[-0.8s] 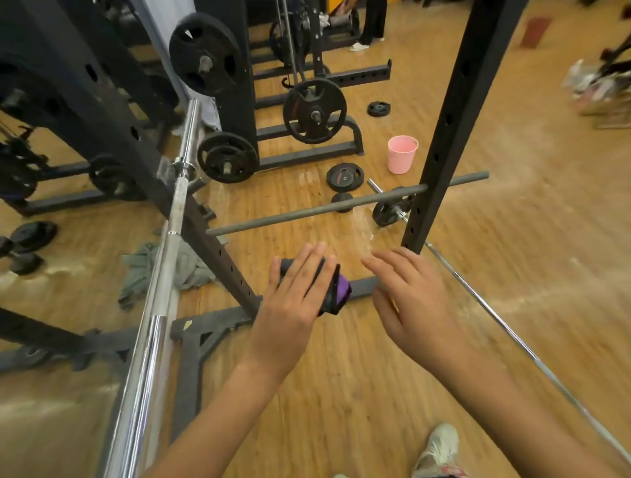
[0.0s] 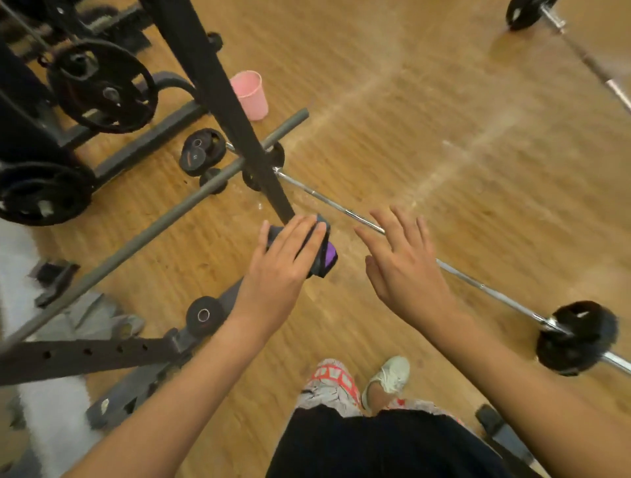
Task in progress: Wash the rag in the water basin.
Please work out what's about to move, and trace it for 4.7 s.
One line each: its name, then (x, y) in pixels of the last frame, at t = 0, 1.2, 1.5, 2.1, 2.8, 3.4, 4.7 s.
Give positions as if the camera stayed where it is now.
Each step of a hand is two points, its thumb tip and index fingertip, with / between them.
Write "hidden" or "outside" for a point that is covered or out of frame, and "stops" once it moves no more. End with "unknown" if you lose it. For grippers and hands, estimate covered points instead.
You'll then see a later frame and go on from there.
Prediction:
dark gray and purple rag: (308, 248) (371, 21) outside outside outside (240, 20) (264, 81)
left hand: (288, 259)/(311, 223) (356, 28)/(371, 4) outside outside outside (238, 19)/(233, 22) (262, 83)/(260, 81)
right hand: (379, 256)/(367, 226) (421, 17)/(413, 1) outside outside outside (244, 17)/(241, 17) (269, 78)/(265, 77)

